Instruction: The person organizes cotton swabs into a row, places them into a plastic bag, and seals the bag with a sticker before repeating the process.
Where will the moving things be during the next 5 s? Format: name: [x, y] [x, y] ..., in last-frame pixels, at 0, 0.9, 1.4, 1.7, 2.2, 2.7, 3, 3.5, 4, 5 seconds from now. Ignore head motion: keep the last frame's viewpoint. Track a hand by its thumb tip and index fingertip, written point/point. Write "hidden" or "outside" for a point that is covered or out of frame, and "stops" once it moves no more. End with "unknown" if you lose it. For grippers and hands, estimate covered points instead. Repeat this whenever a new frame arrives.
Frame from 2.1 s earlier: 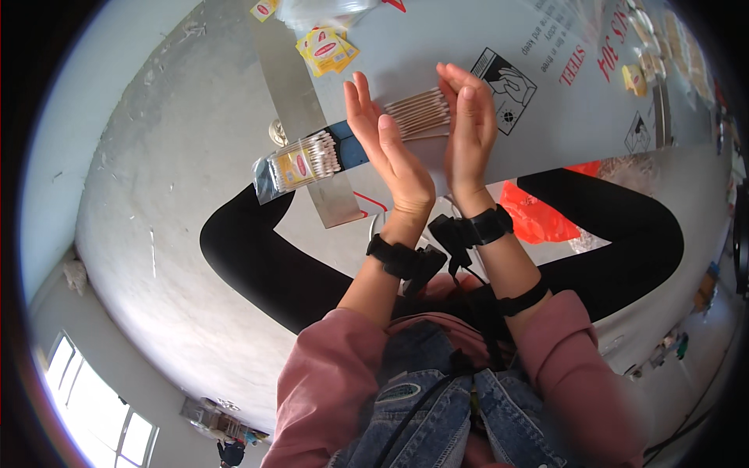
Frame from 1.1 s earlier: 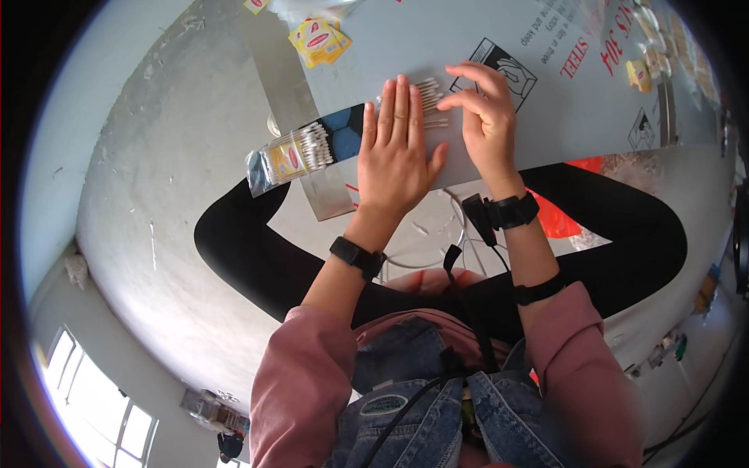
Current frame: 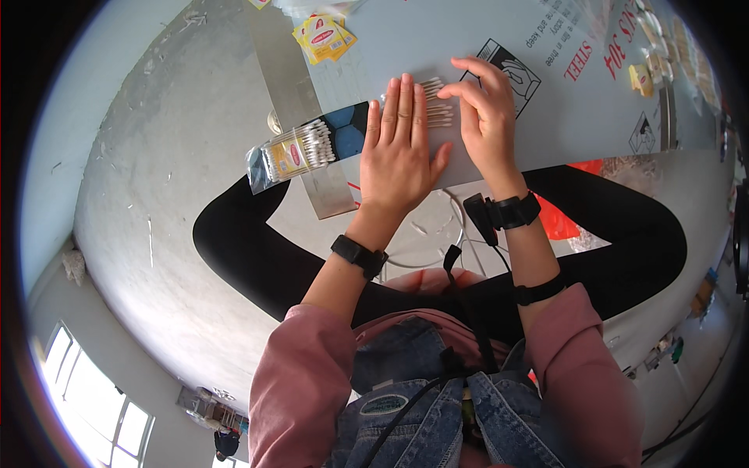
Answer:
row of wooden cotton swabs: [429, 105] [432, 105] [427, 109] [420, 111] [415, 114] [410, 116] [404, 114] [352, 130] [345, 133] hidden
small clear swab bag with yellow label: [288, 157] [288, 157] [288, 157] [288, 157] [288, 157] [288, 157] [313, 143] [325, 141] [327, 140] [316, 142]
right hand: [462, 92]/[447, 92] [465, 85]/[450, 74] outside [431, 85]/[423, 80] [470, 80]/[445, 56] [410, 74]/[398, 38] [415, 78]/[384, 42] [361, 92]/[322, 63] [356, 96]/[310, 75] [363, 90]/[359, 60]

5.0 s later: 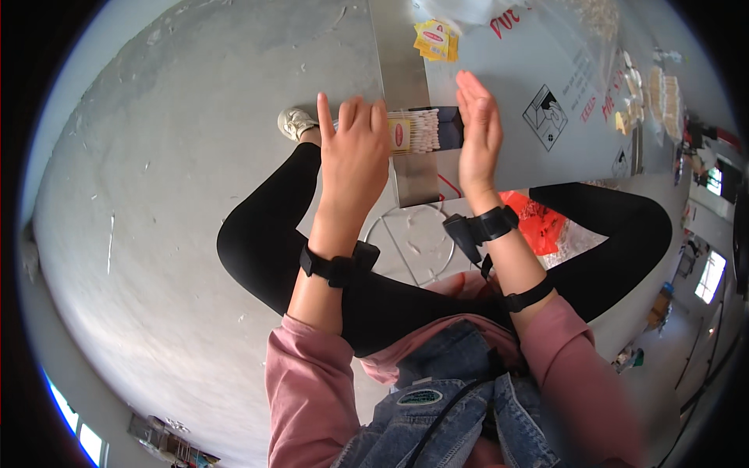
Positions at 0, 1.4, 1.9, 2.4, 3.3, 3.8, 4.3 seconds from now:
small clear swab bag with yellow label: [398, 132] [523, 155] [523, 161] [521, 155] [516, 156] [522, 163] [511, 163]
left hand: [377, 138]/[381, 113] [502, 158]/[514, 124] [511, 158]/[511, 141] [497, 154]/[498, 133] [494, 153]/[499, 137] [483, 149]/[489, 142] [462, 141]/[466, 137]
right hand: [483, 96]/[466, 72] [523, 157]/[517, 141] [517, 154]/[518, 150] [526, 149]/[524, 150] [515, 148]/[518, 147] [508, 153]/[515, 151] [496, 155]/[504, 153]

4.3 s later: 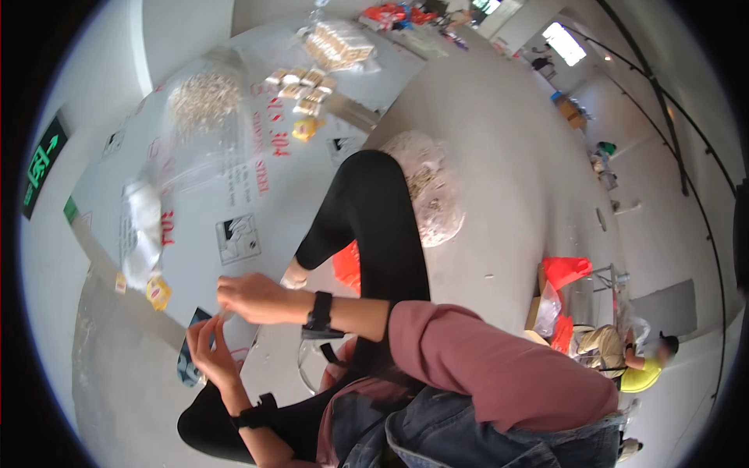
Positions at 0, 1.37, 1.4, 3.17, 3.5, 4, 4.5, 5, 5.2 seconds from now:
small clear swab bag with yellow label: [222, 318] [259, 332] [259, 331] [267, 316] [264, 316] [267, 313] [280, 325] [272, 311] [281, 324]
left hand: [218, 322]/[215, 320] [238, 321]/[238, 323] [238, 321]/[237, 323] [270, 326]/[245, 307] [268, 326]/[243, 307] [273, 327]/[245, 309] [284, 337]/[253, 318] [298, 342]/[226, 301] [293, 340]/[244, 321]
right hand: [234, 307]/[232, 304] [243, 307]/[250, 308] [242, 307]/[249, 308] [271, 307]/[260, 303] [270, 308]/[260, 303] [273, 297]/[263, 294] [269, 315]/[258, 314] [267, 306]/[259, 312] [267, 311]/[257, 318]

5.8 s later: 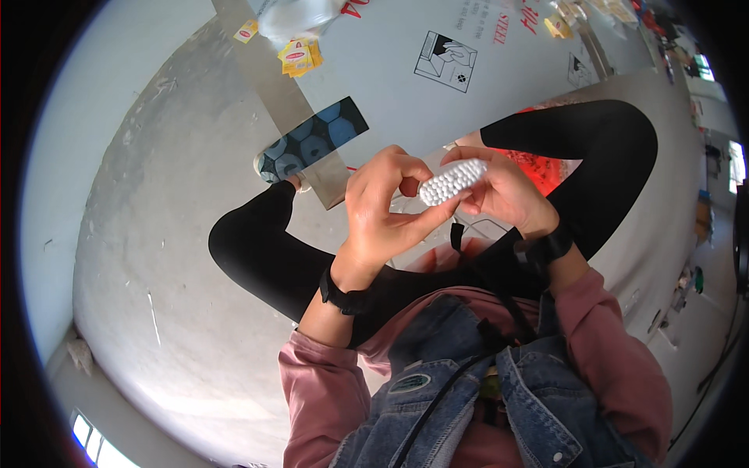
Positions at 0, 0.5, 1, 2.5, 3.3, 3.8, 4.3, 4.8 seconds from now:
small clear swab bag with yellow label: [453, 183] [451, 174] [468, 188] [420, 130] [419, 142] [412, 151] [565, 8] [558, 14]
left hand: [458, 194]/[426, 176] [459, 188]/[422, 173] [467, 206]/[457, 160] [401, 132]/[400, 124] [416, 146]/[409, 137] [407, 156]/[401, 151] [343, 127]/[339, 131] [282, 63]/[276, 46]
right hand: [463, 170]/[444, 166] [458, 172]/[444, 151] [461, 164]/[447, 150] [441, 124]/[445, 121] [434, 134]/[438, 130] [455, 137]/[460, 135] [591, 2]/outside [464, 91]/[467, 86]

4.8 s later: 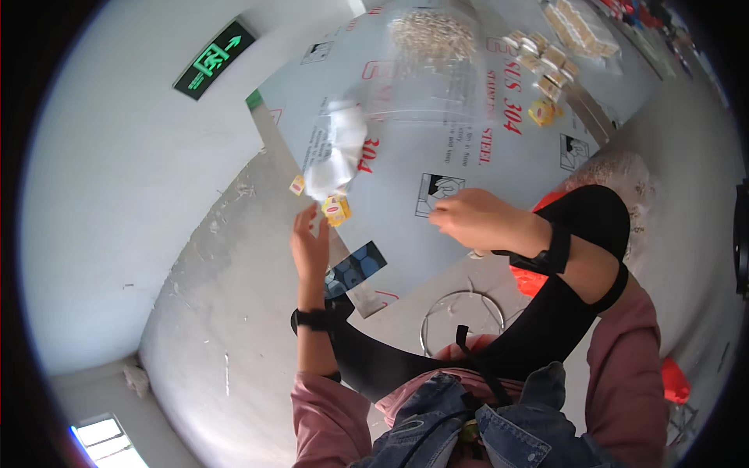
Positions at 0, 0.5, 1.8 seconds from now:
left hand: [325, 215]/[319, 201] [359, 176]/[351, 174] [345, 169]/[339, 160]
right hand: [447, 227]/[449, 223] [389, 163]/[407, 165] [358, 159]/[363, 161]

